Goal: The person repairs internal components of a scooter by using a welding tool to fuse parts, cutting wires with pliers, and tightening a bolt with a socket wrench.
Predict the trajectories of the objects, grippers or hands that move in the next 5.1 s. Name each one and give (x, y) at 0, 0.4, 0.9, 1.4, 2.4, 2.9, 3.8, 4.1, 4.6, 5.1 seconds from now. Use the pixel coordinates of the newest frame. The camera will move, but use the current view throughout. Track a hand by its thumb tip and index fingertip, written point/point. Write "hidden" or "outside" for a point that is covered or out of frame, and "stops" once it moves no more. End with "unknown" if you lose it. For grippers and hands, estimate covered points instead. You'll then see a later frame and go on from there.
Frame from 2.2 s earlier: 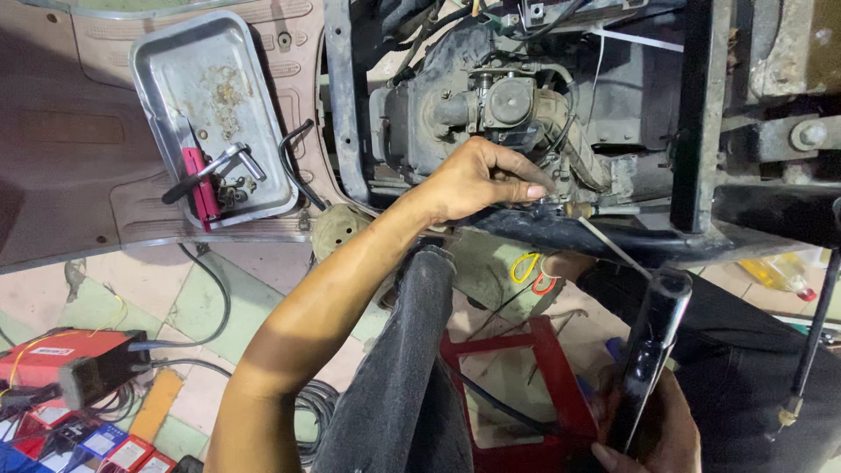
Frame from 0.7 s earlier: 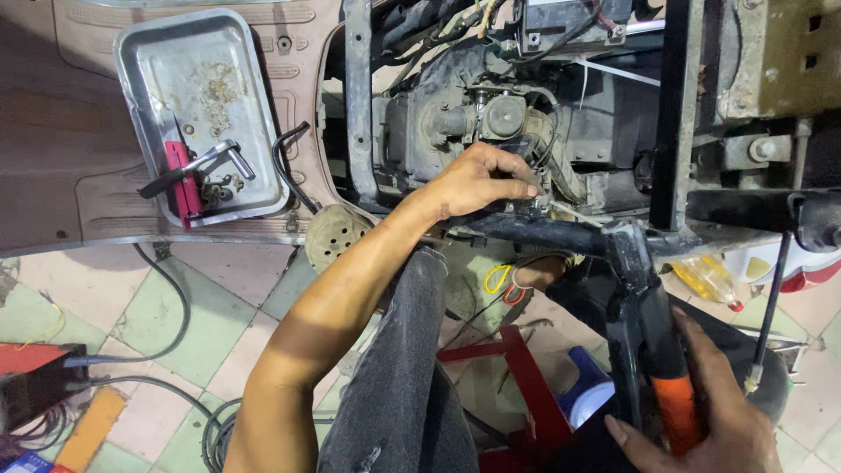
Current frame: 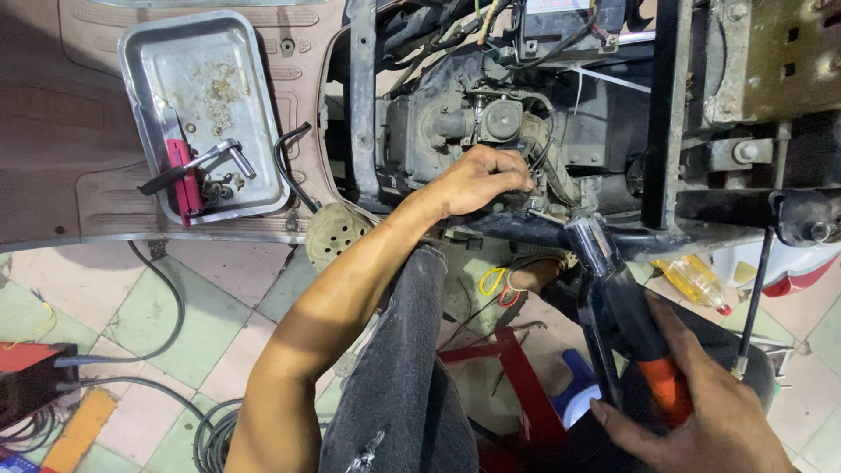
black and orange welding electrode holder: (631, 322) (628, 321) (629, 319) (634, 315) (649, 309) (646, 321) stops
left hand: (524, 182)/(528, 189) (523, 182)/(527, 188) (525, 180)/(529, 187) (527, 186)/(532, 182) (528, 178)/(524, 186) (527, 180)/(536, 188) (532, 199)/(538, 186) stops
right hand: (605, 413)/(660, 301) (602, 411)/(666, 291) (614, 414)/(671, 294) (620, 401)/(679, 280) (622, 399)/(692, 289) (621, 414)/(678, 296) (622, 408)/(682, 295) (614, 407)/(670, 290) stops

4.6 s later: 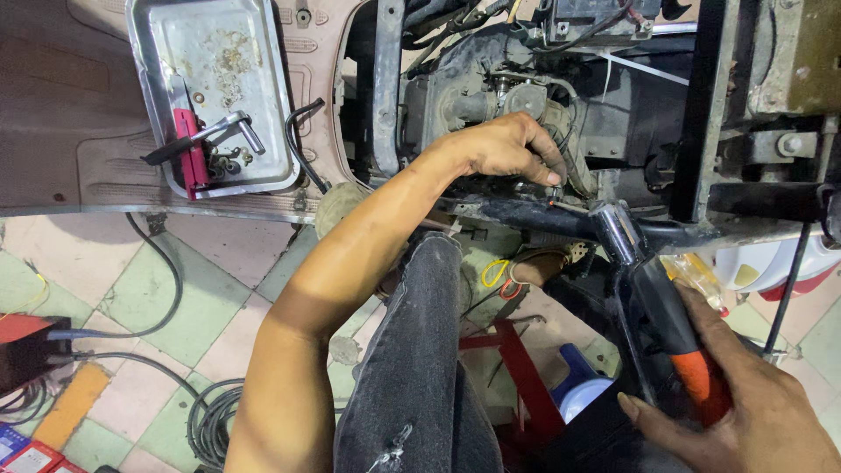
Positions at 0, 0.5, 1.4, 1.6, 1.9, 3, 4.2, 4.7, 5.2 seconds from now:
black and orange welding electrode holder: (660, 315) (661, 315) (669, 311) (668, 311) (664, 305) (686, 297) (625, 349) (528, 382) (451, 376)
left hand: (552, 187)/(562, 174) (555, 187)/(564, 173) (554, 186)/(563, 171) (552, 185)/(562, 172) (553, 185)/(562, 172) (548, 167)/(556, 160) outside outside (369, 425)/(371, 444)
right hand: (628, 402)/(692, 289) (629, 403)/(696, 287) (646, 400)/(707, 288) (643, 398)/(703, 286) (632, 394)/(689, 279) (663, 396)/(714, 277) outside/(708, 405) outside/(581, 456) outside/(472, 411)

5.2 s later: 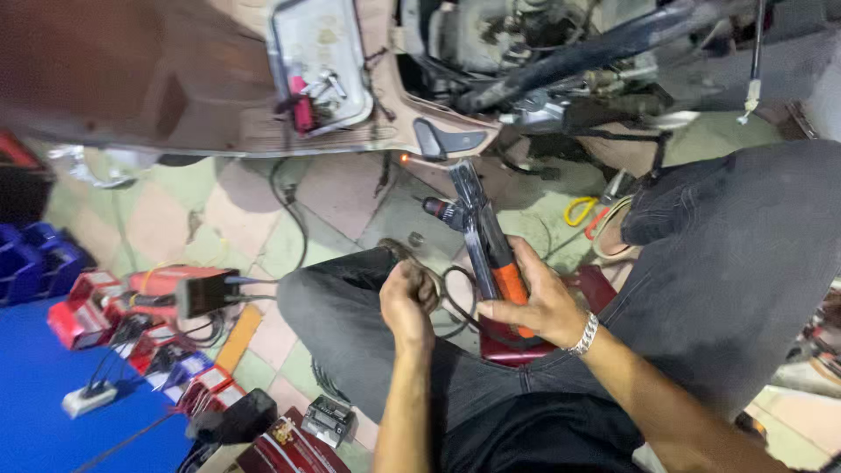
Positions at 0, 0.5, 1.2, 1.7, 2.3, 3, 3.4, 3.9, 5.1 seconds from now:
black and orange welding electrode holder: (491, 252) (535, 285) (568, 254) (639, 239) (603, 254) (688, 222) stops
red and black pliers: hidden hidden (840, 311) (801, 347) (750, 375) (631, 254) (576, 227) (552, 232) (565, 222)
left hand: (413, 272)/(415, 287) (453, 201)/(430, 210) (451, 179)/(442, 184) (626, 262)/(622, 250) (586, 254)/(581, 241) (647, 271)/(644, 243) (478, 209)/(474, 206) (494, 195)/(490, 201) (474, 303)/(467, 291)
right hand: (482, 310)/(491, 244) (512, 303)/(516, 282) (566, 239)/(557, 242) (787, 356)/(790, 350) (725, 376)/(722, 391) (616, 285)/(621, 265) (557, 235)/(564, 244) (547, 242)/(550, 246) (550, 218)/(559, 239)

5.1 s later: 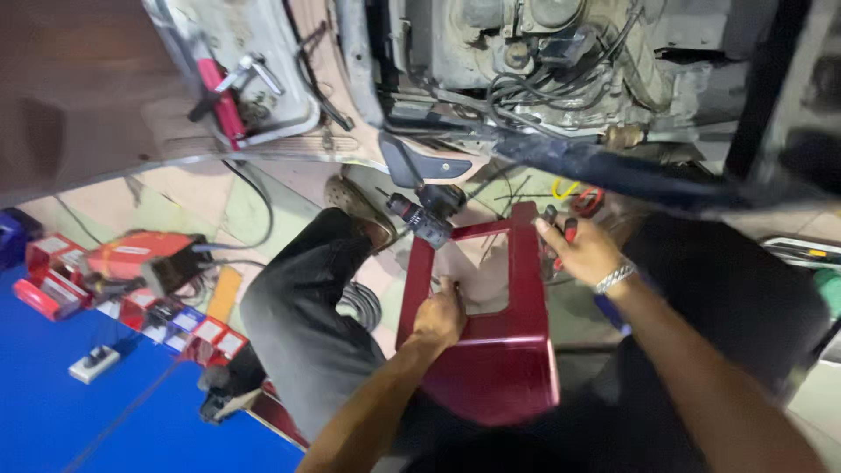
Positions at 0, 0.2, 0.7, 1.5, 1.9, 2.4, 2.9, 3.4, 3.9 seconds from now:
red and black pliers: (560, 234) (554, 230) (640, 360) outside outside outside outside outside outside
small steel bolt: (439, 282) (444, 283) (476, 284) (481, 331) (476, 336) (474, 341) (474, 345) (460, 406) hidden
left hand: (460, 306)/(451, 288) (471, 303)/(465, 285) (471, 300)/(463, 278) (469, 350)/(464, 322) (455, 341)/(461, 318) (454, 343)/(465, 325) (455, 350)/(468, 327) (458, 355)/(471, 333) outside/(369, 379)
right hand: (540, 224)/(552, 244) (535, 218)/(546, 233) (802, 387)/(718, 307) outside outside outside outside outside (487, 434)/(587, 444)

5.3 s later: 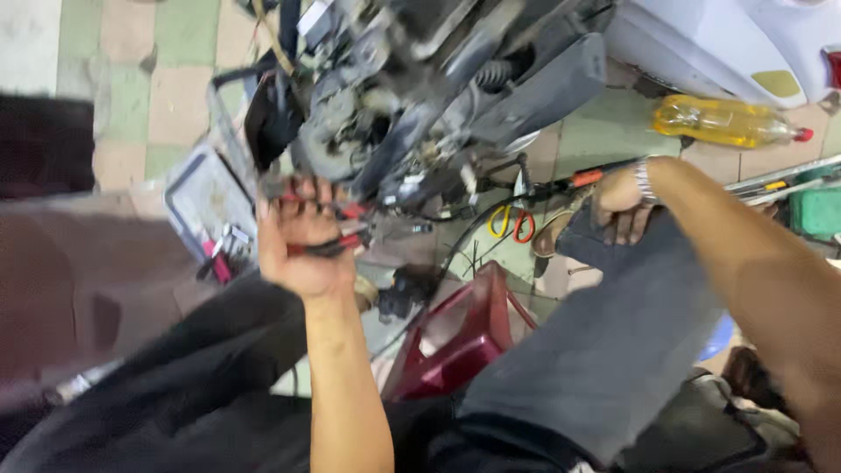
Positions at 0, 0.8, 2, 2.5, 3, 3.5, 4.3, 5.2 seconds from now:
black and orange welding electrode holder: (602, 173) (588, 181) (467, 358) (456, 335) (478, 334) (464, 323) (428, 286) (435, 274)
red and black pliers: (328, 230) (299, 203) (190, 161) (207, 131) (216, 136) (214, 147) (229, 141) (246, 137)
small steel bolt: hidden hidden hidden (231, 152) (236, 154) (240, 157) (261, 165) (281, 174)
left hand: (258, 209)/(284, 191) (234, 177)/(261, 173) (142, 137)/(189, 110) (144, 123)/(227, 105) (167, 137)/(252, 120) (166, 159)/(240, 142) (175, 136)/(232, 131) (193, 109)/(237, 109)
right hand: (594, 213)/(591, 204) (586, 182)/(581, 191) (438, 394)/(503, 328) (437, 388)/(500, 305) (463, 387)/(520, 315) (449, 386)/(509, 304) (411, 354)/(476, 265) (413, 352)/(490, 254)

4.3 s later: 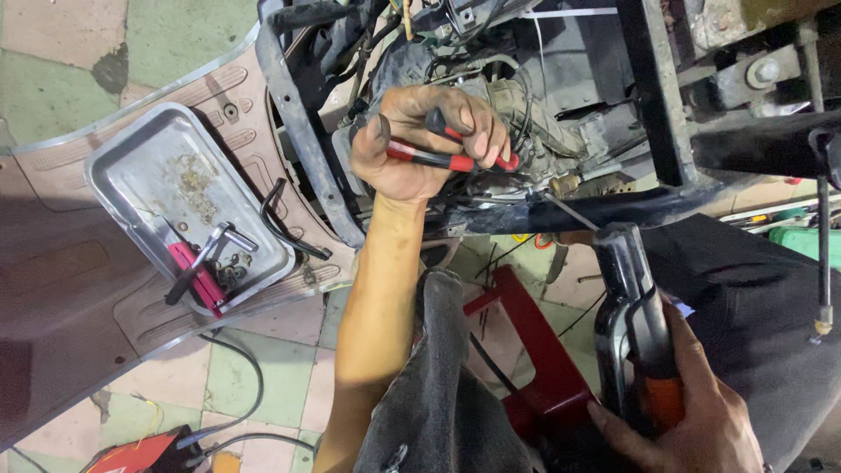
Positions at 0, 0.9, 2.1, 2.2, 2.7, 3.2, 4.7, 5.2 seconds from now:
black and orange welding electrode holder: (637, 328) (634, 312) (624, 308) (623, 307) (647, 288) (671, 239) (692, 235) (683, 239)
red and black pliers: (463, 150) (457, 139) (441, 138) (441, 138) (438, 137) stops
small steel bolt: (531, 196) (522, 202) (505, 206) (504, 206) (504, 205) (507, 202) (498, 205) (497, 205)
left hand: (361, 131)/(461, 134) (367, 83)/(453, 96) (352, 75)/(433, 91) (352, 75)/(431, 92) (352, 78)/(437, 91) (356, 75)/(437, 82) (348, 73)/(426, 82) (350, 79)/(428, 87)
right hand: (601, 399)/(674, 301) (601, 396)/(676, 287) (604, 401)/(671, 278) (604, 399)/(674, 278) (623, 387)/(676, 264) (665, 335)/(673, 230) (696, 349)/(682, 225) (691, 350)/(675, 230)

